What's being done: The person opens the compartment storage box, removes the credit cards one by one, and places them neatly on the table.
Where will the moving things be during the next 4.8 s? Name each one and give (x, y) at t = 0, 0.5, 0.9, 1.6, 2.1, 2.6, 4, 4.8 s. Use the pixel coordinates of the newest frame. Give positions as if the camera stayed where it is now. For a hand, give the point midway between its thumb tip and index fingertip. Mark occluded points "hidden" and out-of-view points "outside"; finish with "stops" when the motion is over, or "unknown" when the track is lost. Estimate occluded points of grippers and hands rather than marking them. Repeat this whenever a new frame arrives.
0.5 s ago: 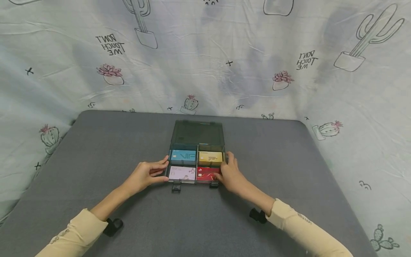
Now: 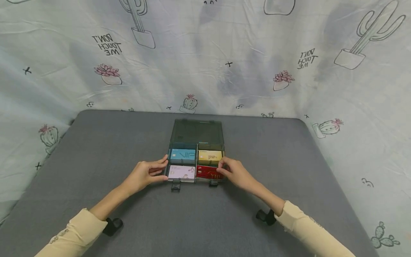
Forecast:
red VIP card: (209, 172) (212, 171) (220, 176) (222, 175) (226, 175) (233, 172) (247, 153) (250, 142)
right hand: (216, 171) (216, 168) (219, 168) (225, 176) (231, 176) (237, 174) (252, 154) (255, 143)

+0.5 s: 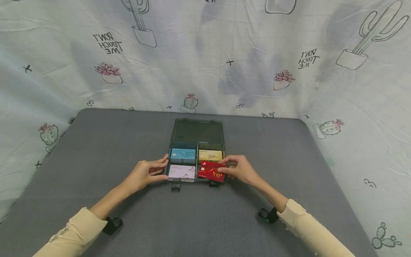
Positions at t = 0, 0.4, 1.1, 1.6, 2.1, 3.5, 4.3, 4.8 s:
red VIP card: (212, 171) (220, 176) (222, 175) (227, 175) (233, 172) (248, 154) (251, 142) (249, 137)
right hand: (216, 168) (219, 168) (225, 176) (231, 177) (238, 174) (253, 154) (255, 143) (253, 137)

